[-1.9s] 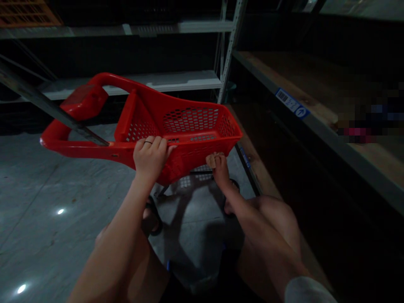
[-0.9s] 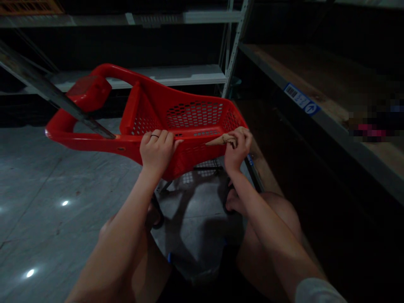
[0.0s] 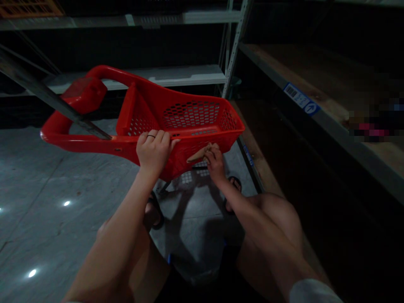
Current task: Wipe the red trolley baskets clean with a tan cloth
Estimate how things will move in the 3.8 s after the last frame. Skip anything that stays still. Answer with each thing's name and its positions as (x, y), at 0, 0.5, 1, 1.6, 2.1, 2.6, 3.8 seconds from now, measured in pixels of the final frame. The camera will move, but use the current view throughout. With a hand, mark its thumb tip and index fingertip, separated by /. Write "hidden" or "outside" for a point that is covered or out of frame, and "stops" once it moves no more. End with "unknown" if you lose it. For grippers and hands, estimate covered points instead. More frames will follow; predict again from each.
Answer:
red shopping trolley: (164, 125) (167, 126) (167, 126) (171, 135) (160, 164) (166, 144) (160, 141)
tan cloth: (202, 153) (198, 138) (186, 163) (194, 173) (182, 166) (154, 133) (161, 176)
left hand: (179, 139)/(173, 142) (182, 139)/(173, 142) (180, 138)/(173, 142) (183, 150)/(182, 149) (58, 164)/(47, 139) (115, 136)/(109, 147) (121, 139)/(110, 156)
right hand: (209, 158)/(202, 156) (201, 144)/(196, 139) (194, 159)/(185, 157) (198, 164)/(196, 165) (187, 173)/(183, 165) (157, 145)/(151, 139) (162, 173)/(159, 168)

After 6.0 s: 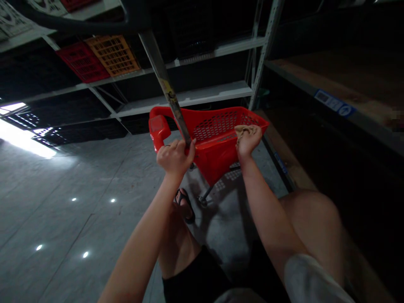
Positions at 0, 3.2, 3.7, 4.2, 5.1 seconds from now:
red shopping trolley: (207, 141) (204, 150) (195, 150) (204, 159) (204, 158)
tan cloth: hidden (212, 160) (231, 95) (245, 149) (239, 167)
left hand: (193, 141)/(185, 152) (191, 159)/(195, 166) (223, 161)/(223, 167) (197, 146)/(198, 148) (204, 145)/(204, 147)

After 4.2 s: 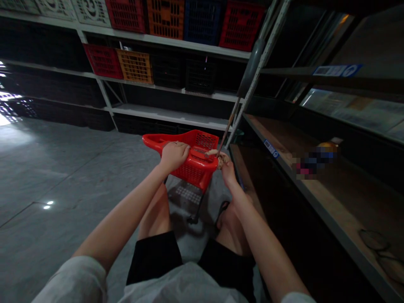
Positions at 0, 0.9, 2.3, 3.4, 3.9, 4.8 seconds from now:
red shopping trolley: (189, 157) (190, 156) (191, 158) (197, 156) stops
tan cloth: (217, 157) (211, 165) (202, 155) (229, 151) (239, 152) (212, 149)
left hand: (188, 146)/(187, 149) (193, 146)/(191, 150) (179, 151)/(173, 159) (193, 156)/(190, 162) (194, 157)/(191, 164) (200, 156)/(196, 163)
right hand: (217, 158)/(213, 153) (201, 165)/(196, 153) (205, 164)/(197, 151) (235, 155)/(230, 151) (243, 156)/(244, 148) (219, 155)/(213, 148)

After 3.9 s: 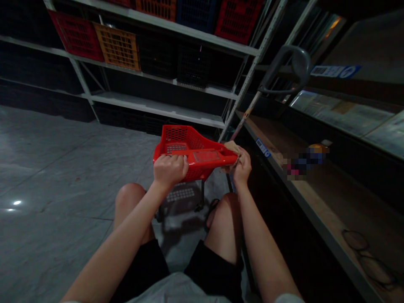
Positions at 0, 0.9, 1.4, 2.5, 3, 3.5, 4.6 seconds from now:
tan cloth: (232, 151) (204, 149) hidden (218, 167) (217, 165) (209, 184) hidden
left hand: (185, 157)/(181, 164) (191, 157)/(187, 164) (191, 160)/(193, 165) (205, 165)/(211, 167) (206, 164)/(207, 154) (208, 189)/(211, 173) unknown
right hand: (237, 156)/(238, 148) (212, 155)/(206, 148) unknown

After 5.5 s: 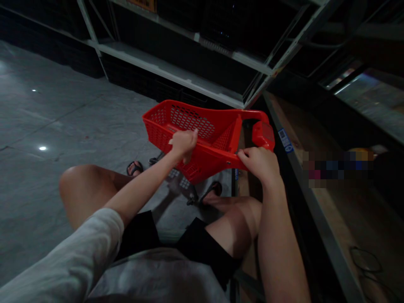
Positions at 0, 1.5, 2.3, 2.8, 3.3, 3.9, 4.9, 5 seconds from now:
red shopping trolley: (203, 141) (209, 144) (206, 141) (205, 143) (207, 137) (211, 140) (209, 143) (211, 144)
tan cloth: (187, 155) (191, 152) (222, 147) (177, 143) (181, 147) (161, 150) (220, 161) (204, 159)
left hand: (199, 129)/(193, 139) (198, 142)/(199, 139) (223, 163)/(235, 157) (183, 139)/(185, 134) (189, 141)/(188, 137) (159, 141)/(162, 141) (223, 154)/(221, 150) (205, 151)/(203, 148)
right hand: (241, 151)/(242, 159) (245, 146)/(246, 153) (244, 146)/(245, 151) (247, 144)/(248, 149) (227, 132)/(228, 133) (222, 133)/(223, 140) (253, 139)/(252, 143) (254, 140)/(253, 144)

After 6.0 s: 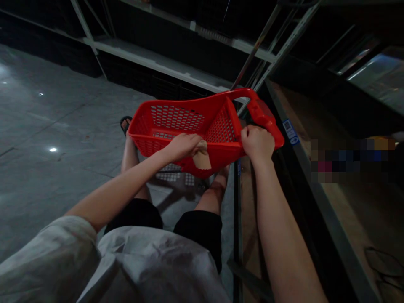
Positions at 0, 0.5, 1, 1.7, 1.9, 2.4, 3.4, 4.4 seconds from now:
red shopping trolley: (201, 136) (196, 137) (197, 140) (202, 136) (201, 136) (201, 135) (200, 136) (197, 146)
tan cloth: (201, 157) (167, 149) (143, 155) (144, 144) (150, 147) (158, 149) (185, 139) (165, 157)
left hand: (197, 148)/(199, 144) (167, 143)/(168, 137) (135, 145)/(142, 139) (140, 143)/(134, 136) (148, 150)/(145, 145) (156, 150)/(154, 146) (184, 146)/(188, 136) (164, 160)/(168, 156)
right hand: (246, 128)/(246, 133) (205, 139)/(207, 144) (201, 145)/(208, 147) (185, 144)/(187, 144) (185, 144)/(187, 143) (187, 143)/(186, 143) (190, 146)/(187, 146) (213, 159)/(212, 151)

